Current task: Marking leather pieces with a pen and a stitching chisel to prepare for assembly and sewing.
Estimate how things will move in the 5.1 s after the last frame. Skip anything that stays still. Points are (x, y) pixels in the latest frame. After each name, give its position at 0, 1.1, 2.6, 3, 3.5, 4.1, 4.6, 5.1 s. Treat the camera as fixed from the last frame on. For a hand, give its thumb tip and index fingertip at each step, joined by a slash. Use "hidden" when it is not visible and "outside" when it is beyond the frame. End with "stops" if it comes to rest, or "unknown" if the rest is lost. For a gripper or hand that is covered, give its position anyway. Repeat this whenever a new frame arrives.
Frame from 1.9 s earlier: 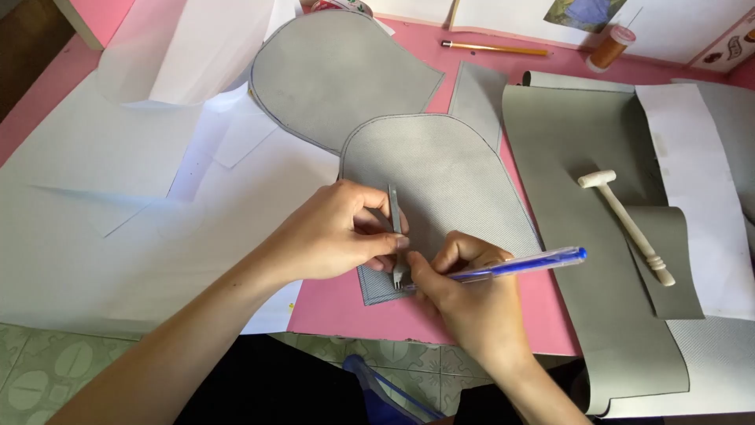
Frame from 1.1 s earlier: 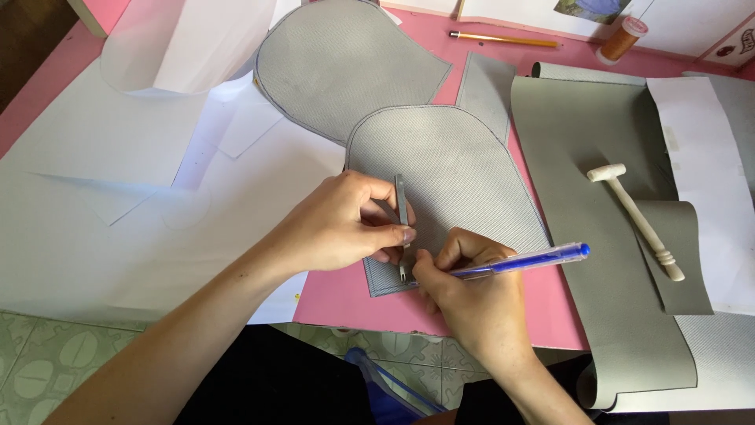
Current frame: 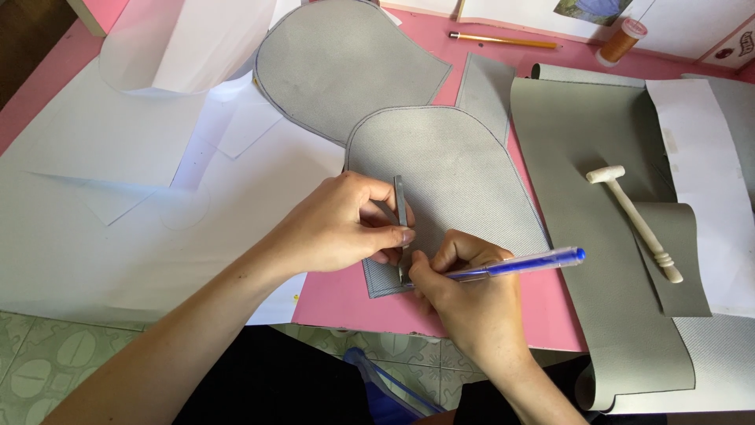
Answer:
metal stitching chisel: (402, 228) (387, 227) stops
blue ballpoint pen: (495, 270) (525, 268) (517, 269) (497, 268) (492, 265) (519, 260) (489, 261) (485, 264)
left hand: (410, 238)/(402, 239) (396, 230)/(397, 231) stops
right hand: (414, 253)/(438, 289) (434, 232)/(456, 267) (421, 236)/(446, 272) (402, 252)/(431, 285) (405, 252)/(431, 285) (421, 242)/(448, 269) (406, 249)/(435, 281) (405, 250)/(429, 284)

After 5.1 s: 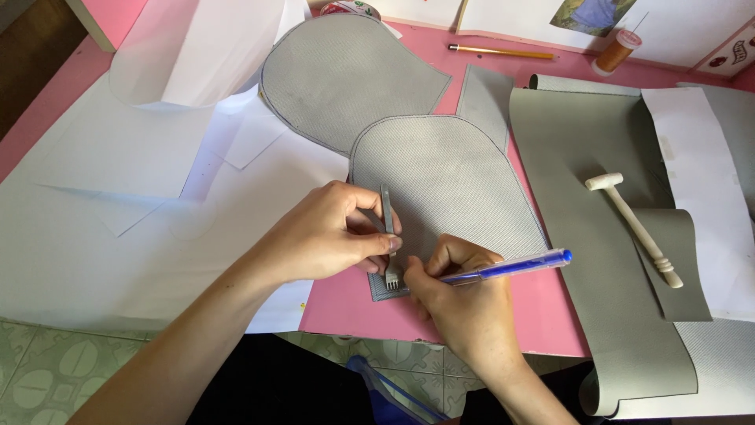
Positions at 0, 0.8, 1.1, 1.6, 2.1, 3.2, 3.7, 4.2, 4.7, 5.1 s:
metal stitching chisel: (389, 236) (389, 237) (389, 237) (390, 238) (390, 238) (390, 237) (390, 238) (390, 238) (388, 234) (373, 237)
blue ballpoint pen: (488, 273) (488, 274) (486, 273) (491, 274) (484, 275) (481, 278) (479, 277) (478, 278) (515, 269) (517, 273)
left hand: (398, 243)/(395, 243) (397, 243)/(392, 245) (398, 244)/(392, 246) (399, 244)/(393, 245) (397, 243)/(391, 247) (396, 243)/(388, 247) (396, 245)/(388, 249) (397, 245)/(387, 249) (399, 239)/(396, 238) (382, 242)/(382, 241)
right hand: (410, 259)/(434, 293) (405, 260)/(429, 292) (408, 262)/(432, 293) (407, 257)/(432, 290) (402, 260)/(425, 293) (394, 260)/(418, 295) (398, 265)/(423, 297) (393, 263)/(417, 297) (429, 240)/(453, 269) (427, 236)/(450, 272)

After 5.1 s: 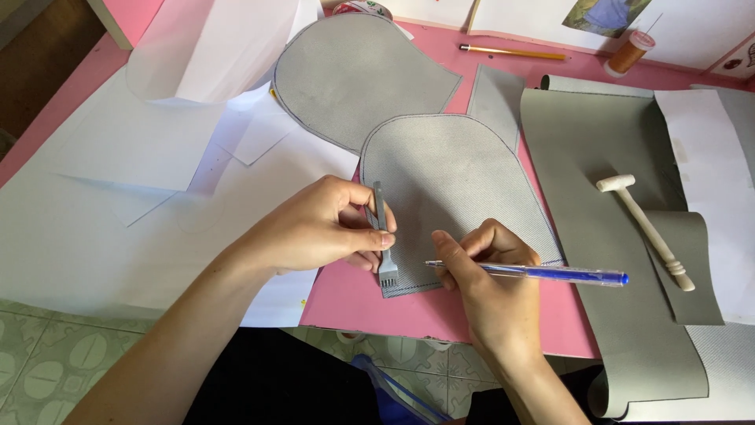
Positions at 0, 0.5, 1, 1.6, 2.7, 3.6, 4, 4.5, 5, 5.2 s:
blue ballpoint pen: (527, 272) (524, 273) (521, 273) (522, 273) (493, 272) (490, 278) (485, 276) (485, 276) (505, 275) (486, 274)
right hand: (437, 233)/(460, 269) (434, 237)/(457, 271) (430, 238)/(453, 272) (429, 237)/(454, 271) (402, 255)/(428, 288) (399, 261)/(425, 294) (397, 259)/(423, 292) (397, 260)/(422, 292) (408, 254)/(433, 285) (403, 256)/(430, 292)

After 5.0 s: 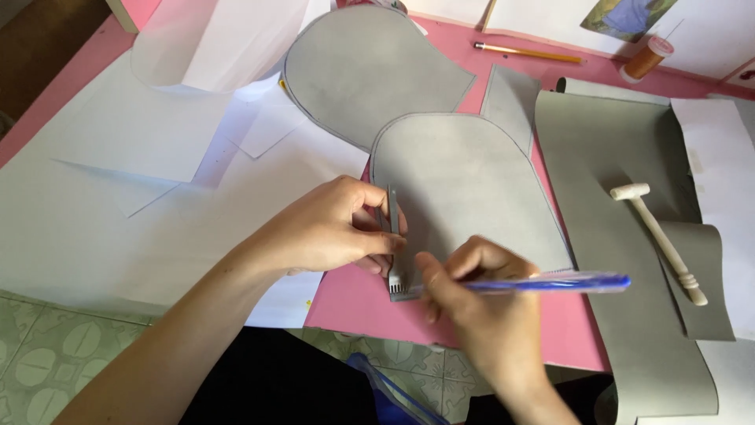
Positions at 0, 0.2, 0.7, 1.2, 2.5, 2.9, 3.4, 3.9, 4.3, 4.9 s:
metal stitching chisel: (395, 237) (393, 235) (395, 237) (394, 238) (395, 239) (394, 238) (395, 239) (393, 239) (364, 122) (323, 64)
blue ballpoint pen: (523, 284) (501, 282) (497, 282) (498, 283) (495, 282) (503, 286) (492, 284) (517, 283) (595, 252) (737, 124)
left hand: (404, 246)/(398, 248) (404, 244)/(399, 243) (401, 244)/(399, 243) (403, 244)/(397, 246) (404, 245)/(398, 246) (402, 244)/(399, 246) (402, 245)/(394, 246) (399, 243)/(402, 239) (365, 124)/(373, 110) (325, 76)/(313, 34)
right hand: (421, 258)/(447, 292) (414, 259)/(442, 298) (411, 261)/(434, 300) (415, 264)/(434, 302) (411, 264)/(429, 303) (412, 258)/(437, 297) (403, 265)/(422, 302) (427, 251)/(448, 284) (551, 211)/(565, 243) (733, 135)/(708, 139)

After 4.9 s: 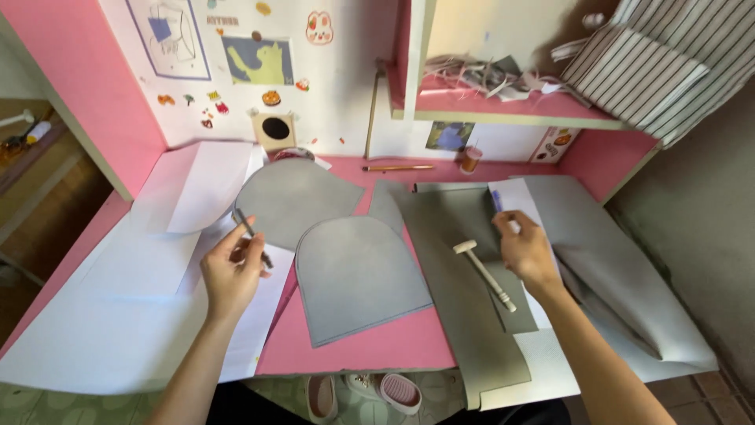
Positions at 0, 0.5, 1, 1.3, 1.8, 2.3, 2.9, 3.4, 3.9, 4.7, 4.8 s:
metal stitching chisel: (254, 237) (262, 241) (277, 244) (277, 257) stops
blue ballpoint pen: (501, 213) (485, 224) (476, 235) stops
arch-shaped gray leather panel: (359, 275) (359, 275) (359, 275) (359, 275) (359, 275) (355, 307) (295, 237) (284, 249) (287, 236) (247, 216) (242, 210)
long gray leather strip: (385, 205) (385, 205) (385, 205) (385, 205) (385, 205) (385, 205) (385, 205) (371, 313) (383, 342) (373, 339) (346, 360)
left hand: (259, 238)/(251, 218) (263, 250)/(254, 232) (275, 252)/(269, 240) (487, 330)/(485, 311) (489, 372)/(495, 350) (336, 299)/(307, 253) (259, 242)/(249, 223) (261, 253)/(245, 237) (259, 253)/(253, 236) (232, 242)/(221, 234) (228, 240)/(217, 235)
right hand: (499, 219)/(495, 221) (488, 232)/(490, 212) (473, 248)/(477, 233) (437, 257)/(445, 233) (403, 261)/(405, 237) (397, 273)/(406, 265) (375, 350)/(395, 304) (364, 399)/(358, 334) (360, 390)/(357, 387) (342, 384)/(340, 325) (339, 379)/(345, 327)

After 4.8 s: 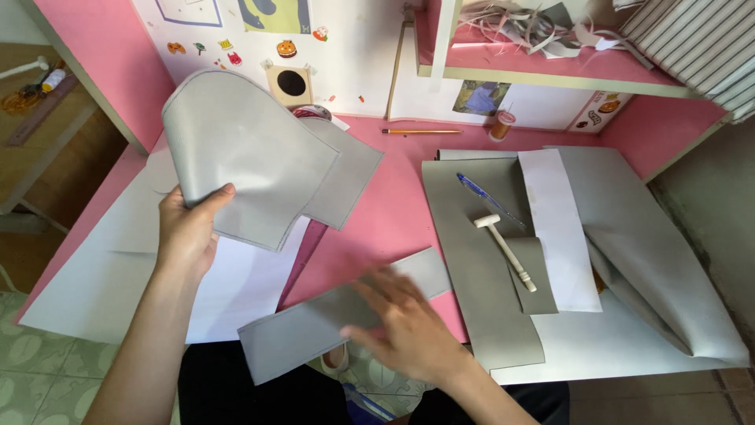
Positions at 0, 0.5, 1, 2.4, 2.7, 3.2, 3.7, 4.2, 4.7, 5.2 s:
arch-shaped gray leather panel: (248, 156) (345, 245) (340, 237) (333, 215) (363, 231) stops
long gray leather strip: (348, 313) (349, 315) (339, 309) (369, 282) (393, 297) (384, 299) (371, 298) (399, 306) (409, 299) (407, 303)
left hand: (233, 187)/(222, 181) (319, 253)/(310, 220) (318, 246)/(300, 191) (283, 269)/(315, 253) (330, 298)/(356, 292) (326, 310)/(336, 301) (345, 353)/(328, 317) (406, 280)/(408, 287) stops
right hand: (343, 333)/(351, 284) (363, 333)/(394, 282) (355, 342)/(371, 279) (439, 277)/(425, 260) (488, 274)/(469, 267) (485, 283)/(444, 276) (483, 263)/(470, 249) (428, 321)/(439, 290) stops

